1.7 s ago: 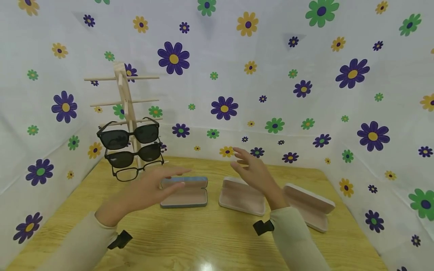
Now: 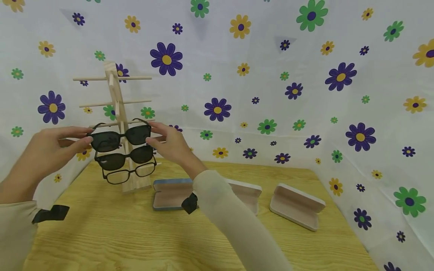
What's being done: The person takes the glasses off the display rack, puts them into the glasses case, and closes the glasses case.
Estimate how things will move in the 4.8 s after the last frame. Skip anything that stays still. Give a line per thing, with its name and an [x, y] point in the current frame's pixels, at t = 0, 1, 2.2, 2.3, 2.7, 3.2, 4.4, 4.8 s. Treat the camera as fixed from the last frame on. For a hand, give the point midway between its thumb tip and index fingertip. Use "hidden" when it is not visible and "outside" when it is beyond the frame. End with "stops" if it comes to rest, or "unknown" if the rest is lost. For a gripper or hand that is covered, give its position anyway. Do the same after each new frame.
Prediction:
black sunglasses with squarish lenses: [122, 137] [128, 142] [202, 184] [205, 186] [211, 195] stops
left hand: [99, 134] [99, 139] [181, 177] [184, 179] [190, 185] [195, 187] [192, 181] [191, 182]
right hand: [151, 131] [162, 127] [227, 171] [230, 174] [235, 182] stops

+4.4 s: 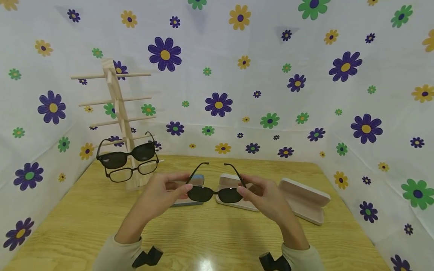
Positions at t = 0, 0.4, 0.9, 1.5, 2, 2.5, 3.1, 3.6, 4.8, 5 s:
black sunglasses with squarish lenses: [215, 194] [215, 193] [216, 193] [215, 193] [215, 193] [216, 194] [211, 195] [207, 195] [201, 197] [195, 196]
left hand: [194, 179] [193, 179] [194, 181] [193, 181] [194, 181] [196, 183] [191, 183] [187, 183] [183, 189] [179, 186]
right hand: [239, 181] [239, 181] [238, 182] [237, 185] [236, 186] [236, 187] [232, 187] [228, 187] [223, 190] [218, 189]

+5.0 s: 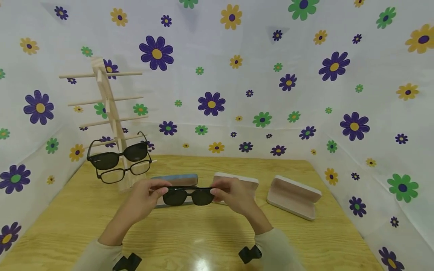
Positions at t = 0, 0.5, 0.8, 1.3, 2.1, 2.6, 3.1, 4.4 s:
black sunglasses with squarish lenses: [189, 196] [180, 193] [176, 193] [174, 193] [175, 194] [175, 196] stops
left hand: [173, 186] [164, 183] [161, 184] [157, 187] [159, 189] [159, 192] [159, 192] [155, 182]
right hand: [212, 188] [202, 185] [198, 185] [196, 186] [195, 186] [194, 187] [194, 188] [197, 175]

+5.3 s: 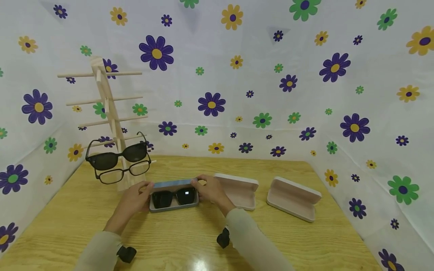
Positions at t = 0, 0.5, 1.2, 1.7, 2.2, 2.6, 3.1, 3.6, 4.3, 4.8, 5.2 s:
left hand: [157, 181] [158, 184] [158, 187] [158, 189] [158, 189] [158, 189] [158, 190] [157, 198] [158, 197] [154, 191] [124, 178]
right hand: [195, 179] [194, 181] [194, 184] [195, 185] [195, 186] [195, 187] [195, 188] [197, 191] [196, 191] [195, 185] [185, 169]

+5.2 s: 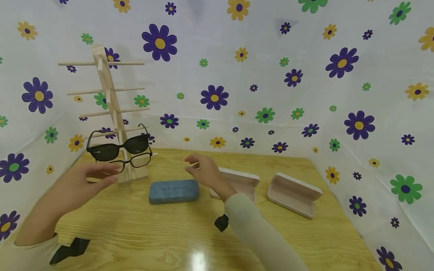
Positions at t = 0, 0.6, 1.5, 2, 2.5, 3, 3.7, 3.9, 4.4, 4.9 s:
black sunglasses with rounded lenses: [121, 148] [121, 148] [124, 149] [137, 153] [161, 162] [176, 177] [201, 184] [206, 186] stops
left hand: [126, 171] [89, 147] [98, 145] [108, 150] [134, 163] [151, 175] [181, 171] [185, 170] stops
right hand: [187, 163] [161, 144] [155, 140] [169, 141] [189, 149] [202, 159] [226, 167] [229, 170] [231, 173] [228, 178]

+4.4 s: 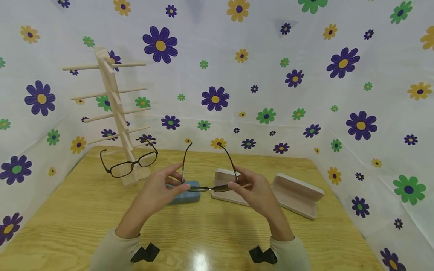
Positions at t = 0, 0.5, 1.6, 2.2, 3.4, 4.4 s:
left hand: [189, 173] [187, 173] [188, 175] [191, 181] [192, 187] [195, 185]
right hand: [232, 174] [229, 179] [225, 184] [226, 185] stops

